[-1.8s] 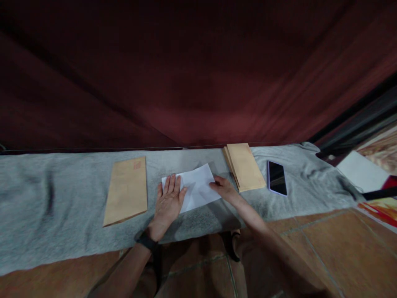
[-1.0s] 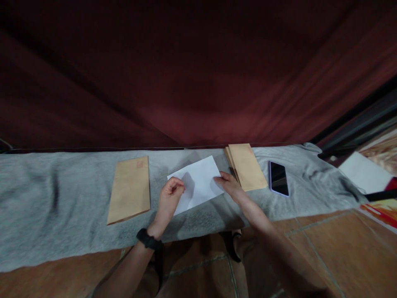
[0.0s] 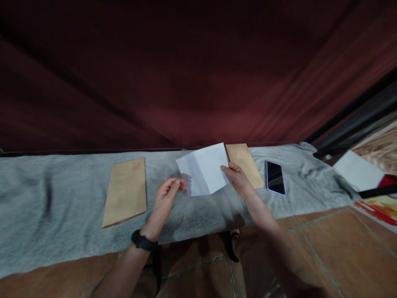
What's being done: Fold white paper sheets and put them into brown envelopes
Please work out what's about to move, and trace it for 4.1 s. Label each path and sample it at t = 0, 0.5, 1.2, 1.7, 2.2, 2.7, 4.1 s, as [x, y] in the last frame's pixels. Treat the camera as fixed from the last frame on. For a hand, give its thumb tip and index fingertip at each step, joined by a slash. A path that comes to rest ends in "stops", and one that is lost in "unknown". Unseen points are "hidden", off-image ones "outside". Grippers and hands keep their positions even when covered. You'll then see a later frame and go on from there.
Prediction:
white paper sheet: [203, 171] [208, 163] [189, 182] [189, 190] stops
left hand: [180, 181]/[183, 183] [176, 179]/[179, 181] [177, 185]/[176, 180] [178, 192]/[176, 187] [175, 188]/[179, 188] [181, 192]/[179, 187] [191, 195]/[186, 181]
right hand: [222, 168]/[220, 167] [222, 166]/[222, 169] [208, 196]/[206, 194] [207, 197]/[210, 199] [203, 195]/[206, 200] [204, 191]/[204, 191] [190, 197]/[188, 182]

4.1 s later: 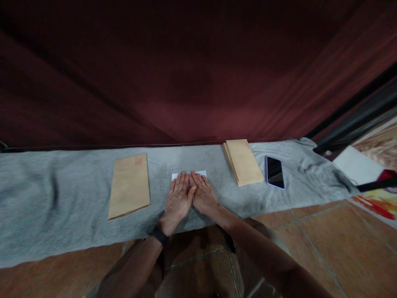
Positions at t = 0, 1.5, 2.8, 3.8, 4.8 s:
white paper sheet: [189, 183] [189, 183] [189, 184] [192, 183] [196, 187]
left hand: [192, 189]/[188, 176] [188, 190]/[189, 176] [179, 187]/[171, 172] [183, 188]/[183, 179] [188, 194]/[184, 195]
right hand: [191, 191]/[189, 177] [190, 189]/[191, 175] [191, 201]/[191, 184] [208, 176]/[208, 168] [188, 195]/[187, 181]

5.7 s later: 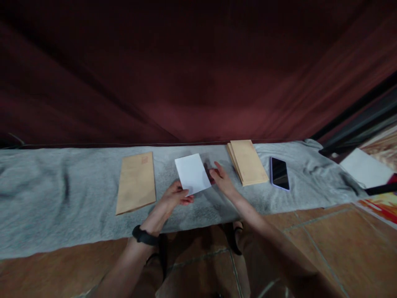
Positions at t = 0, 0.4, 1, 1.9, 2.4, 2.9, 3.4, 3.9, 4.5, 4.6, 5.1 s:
white paper sheet: [192, 174] [197, 180] [194, 183] [196, 182] [196, 182] [196, 183] [197, 182] [197, 182] [196, 183] [198, 178] [198, 183]
left hand: [194, 191]/[188, 189] [189, 184]/[187, 191] [199, 186]/[201, 174] [189, 178]/[186, 167] [186, 177]/[180, 165] [200, 182]/[201, 171] [191, 180]/[187, 168] [186, 179]/[181, 166] [200, 184]/[197, 170] [193, 179]/[189, 163] [186, 176]/[187, 165]
right hand: [210, 172]/[211, 163] [207, 179]/[201, 176] [200, 179]/[199, 168] [202, 193]/[206, 178] [208, 195]/[213, 180] [203, 195]/[204, 181] [207, 197]/[211, 181] [210, 193]/[211, 180] [210, 181]/[207, 178] [213, 174]/[210, 173] [207, 197]/[198, 199]

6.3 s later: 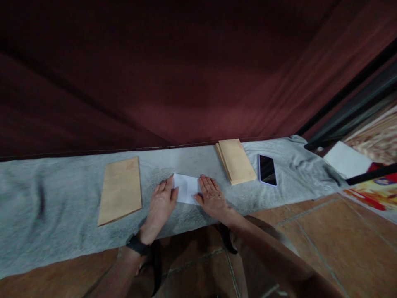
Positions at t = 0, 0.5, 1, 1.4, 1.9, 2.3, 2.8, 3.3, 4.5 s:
white paper sheet: [189, 189] [186, 188] [188, 180] [172, 197] [181, 192] [180, 193] [177, 194] [179, 196] [186, 213]
left hand: [176, 189]/[174, 177] [175, 182]/[172, 172] [183, 188]/[183, 181] [170, 187]/[168, 185] [178, 188]/[176, 177] [185, 196]/[183, 182] [177, 199]/[175, 185] [173, 201]/[166, 188] [172, 200]/[178, 196]
right hand: [196, 196]/[200, 180] [189, 200]/[189, 183] [195, 180]/[193, 179] [193, 189]/[193, 187] [195, 192]/[195, 192] [189, 189]/[186, 181] [182, 201]/[182, 187] [199, 191]/[201, 177] [203, 196]/[200, 192]

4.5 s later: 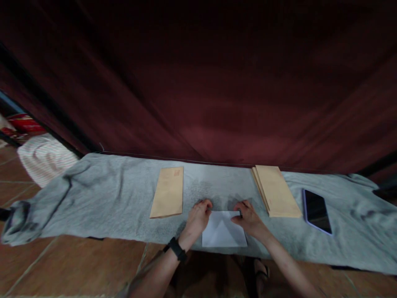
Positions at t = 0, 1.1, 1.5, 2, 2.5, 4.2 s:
white paper sheet: [224, 228] [246, 214] stops
brown envelope: [169, 191] [184, 187] [190, 186] [203, 185] [223, 184] [216, 206]
right hand: [236, 218]/[234, 212] [221, 207]/[217, 197] [210, 207]/[206, 202] [222, 199]/[218, 198] [237, 191]/[234, 190] [246, 193]/[245, 190]

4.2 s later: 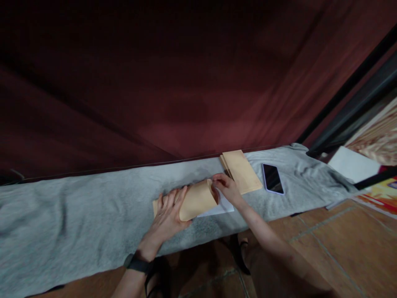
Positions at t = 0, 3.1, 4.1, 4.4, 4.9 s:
white paper sheet: [220, 206] [220, 206] [213, 201] [213, 200] [207, 205]
brown envelope: [187, 204] [183, 214] [163, 209] stops
left hand: [188, 218]/[186, 188] [181, 225]/[185, 195] [164, 221]/[161, 192] stops
right hand: [215, 183]/[213, 180] [204, 218]/[203, 219] [222, 200]/[229, 192] [223, 201]/[227, 194] [220, 203]/[222, 198]

